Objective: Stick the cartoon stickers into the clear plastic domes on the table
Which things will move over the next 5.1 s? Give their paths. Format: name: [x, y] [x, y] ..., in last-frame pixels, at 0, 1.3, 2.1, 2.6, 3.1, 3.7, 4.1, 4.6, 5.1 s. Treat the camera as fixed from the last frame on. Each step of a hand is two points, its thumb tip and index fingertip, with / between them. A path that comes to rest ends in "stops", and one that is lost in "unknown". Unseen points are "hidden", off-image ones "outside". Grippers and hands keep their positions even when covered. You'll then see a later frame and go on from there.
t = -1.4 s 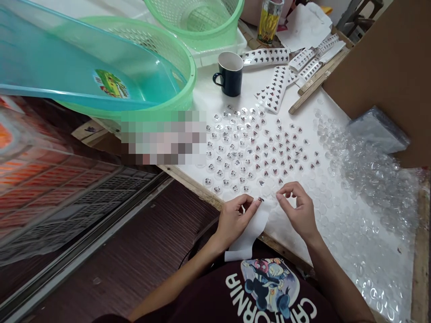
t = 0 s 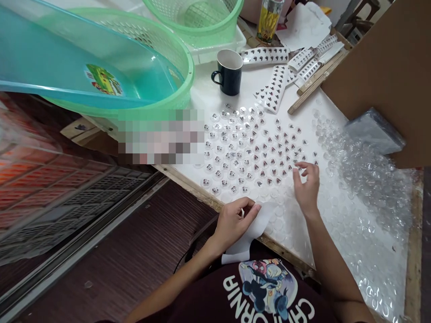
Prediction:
long white strip of cartoon stickers: [275, 89] [275, 89] [275, 89] [272, 89] [308, 154] [243, 237] [252, 224] [261, 219] [264, 220]
left hand: [257, 207]/[255, 214] [257, 206]/[253, 213] [284, 120]/[290, 110] [276, 99]/[274, 106] [344, 172]/[380, 183] [287, 206]/[301, 210] [280, 202]/[275, 198] [277, 198]/[270, 200] [279, 199]/[272, 203]
right hand: [295, 170]/[295, 166] [292, 174]/[289, 177] unknown

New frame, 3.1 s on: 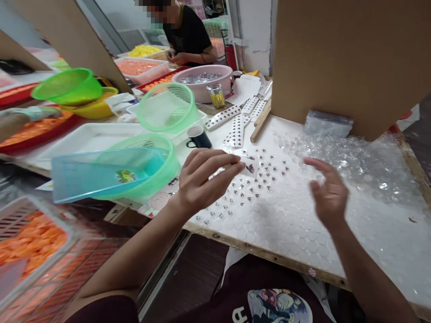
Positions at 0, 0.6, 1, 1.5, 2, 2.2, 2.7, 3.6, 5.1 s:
long white strip of cartoon stickers: [246, 166] [224, 250] [241, 240] [250, 234] [252, 234] [253, 237] [251, 240] [251, 239] [239, 235]
left hand: [235, 170]/[247, 167] [235, 208]/[246, 208] [245, 210]/[245, 209] [247, 209]/[246, 213] [250, 209]/[248, 215] [250, 212]/[249, 218] [246, 218]/[246, 224] [246, 218]/[245, 225] [232, 213]/[240, 212]
right hand: [297, 177]/[295, 162] [247, 215]/[245, 213] [251, 214]/[252, 217] [261, 205]/[261, 204] [254, 210]/[256, 197] [260, 201]/[264, 190] [294, 171]/[301, 164] [289, 171]/[293, 173] [241, 218]/[245, 222]

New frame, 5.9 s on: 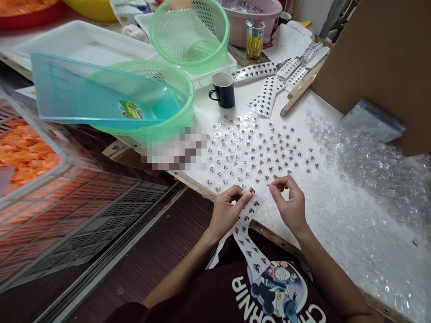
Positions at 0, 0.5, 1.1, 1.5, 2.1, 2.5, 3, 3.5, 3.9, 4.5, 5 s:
left hand: [251, 194]/[244, 205] [254, 196]/[247, 205] [252, 199]/[248, 206] [252, 197]/[248, 206] [253, 198]/[249, 205] [253, 198]/[249, 205] [252, 196]/[247, 206] [254, 192]/[251, 201] [256, 195]/[253, 203] stops
right hand: [269, 187]/[270, 187] [259, 192]/[264, 177] [302, 169]/[312, 162] [298, 167]/[307, 158] [297, 167]/[304, 158] [294, 169]/[298, 156] [264, 194]/[274, 175] [266, 195]/[273, 182] [259, 191]/[270, 170] [305, 171]/[318, 158] [304, 172]/[312, 156]

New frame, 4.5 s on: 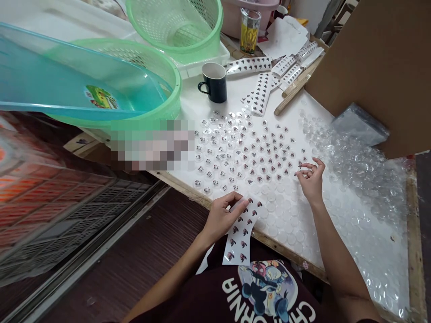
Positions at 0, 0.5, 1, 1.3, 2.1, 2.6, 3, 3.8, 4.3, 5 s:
long white strip of cartoon stickers: [240, 235] [241, 234] [240, 235] [240, 235] [237, 237] [238, 235] [240, 233] [239, 241] [239, 244] [235, 244]
left hand: [247, 201]/[243, 208] [247, 202]/[244, 208] [246, 202]/[243, 208] [246, 203]/[243, 209] [246, 205]/[243, 211] [247, 205]/[243, 211] [245, 201]/[239, 210] [250, 205]/[247, 211] [245, 215]/[243, 220] [240, 216]/[238, 222]
right hand: [298, 173]/[311, 160] [296, 174]/[305, 158] [288, 179]/[294, 169] [286, 181]/[287, 168] [279, 180]/[279, 184] [272, 183]/[273, 186] [269, 187]/[268, 187] [263, 202]/[265, 193] [273, 187]/[282, 178] [269, 185]/[268, 178]

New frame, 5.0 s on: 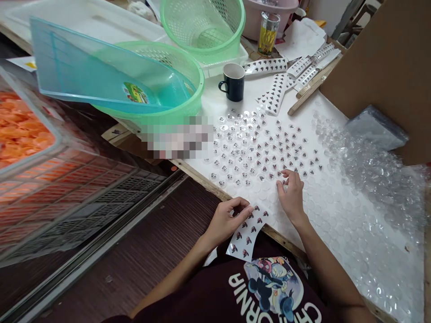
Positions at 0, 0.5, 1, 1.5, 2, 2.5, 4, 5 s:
long white strip of cartoon stickers: [247, 233] [246, 234] [246, 230] [246, 217] [244, 218] [238, 226] [235, 226] [236, 218]
left hand: [252, 208]/[250, 213] [253, 209]/[250, 215] [249, 205]/[247, 211] [248, 201]/[248, 200] [247, 200]/[247, 206] [237, 213]/[237, 218] [234, 215]/[233, 224] [234, 205]/[235, 203]
right hand: [280, 182]/[280, 174] [269, 183]/[269, 187] [269, 180]/[268, 178] [260, 203]/[261, 208] [265, 195]/[265, 195] [254, 185]/[262, 174] [245, 192]/[245, 194] [246, 207]/[247, 211]

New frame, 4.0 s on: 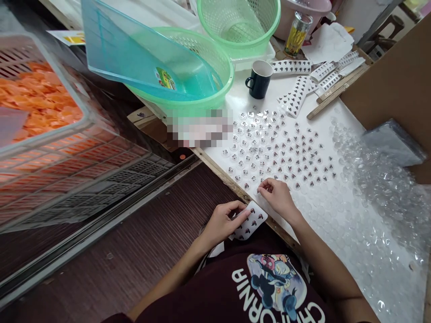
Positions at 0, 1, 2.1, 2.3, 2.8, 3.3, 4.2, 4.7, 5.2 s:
long white strip of cartoon stickers: [249, 222] [252, 214] [255, 220] [257, 218] [257, 216] [255, 216] [257, 213] [258, 216] [263, 217]
left hand: [250, 211]/[247, 219] [252, 201]/[251, 198] [259, 205]/[257, 209] [257, 205]/[256, 210] [255, 204]/[253, 211] [253, 205]/[252, 212] [252, 203]/[251, 209] [259, 202]/[259, 206] [265, 205]/[262, 210]
right hand: [260, 189]/[259, 191] [262, 204]/[262, 208] [267, 201]/[274, 186] [280, 187]/[290, 177] [274, 183]/[277, 174] [280, 182]/[280, 180] [272, 189]/[270, 193] [268, 207]/[267, 205] [277, 200]/[279, 192]

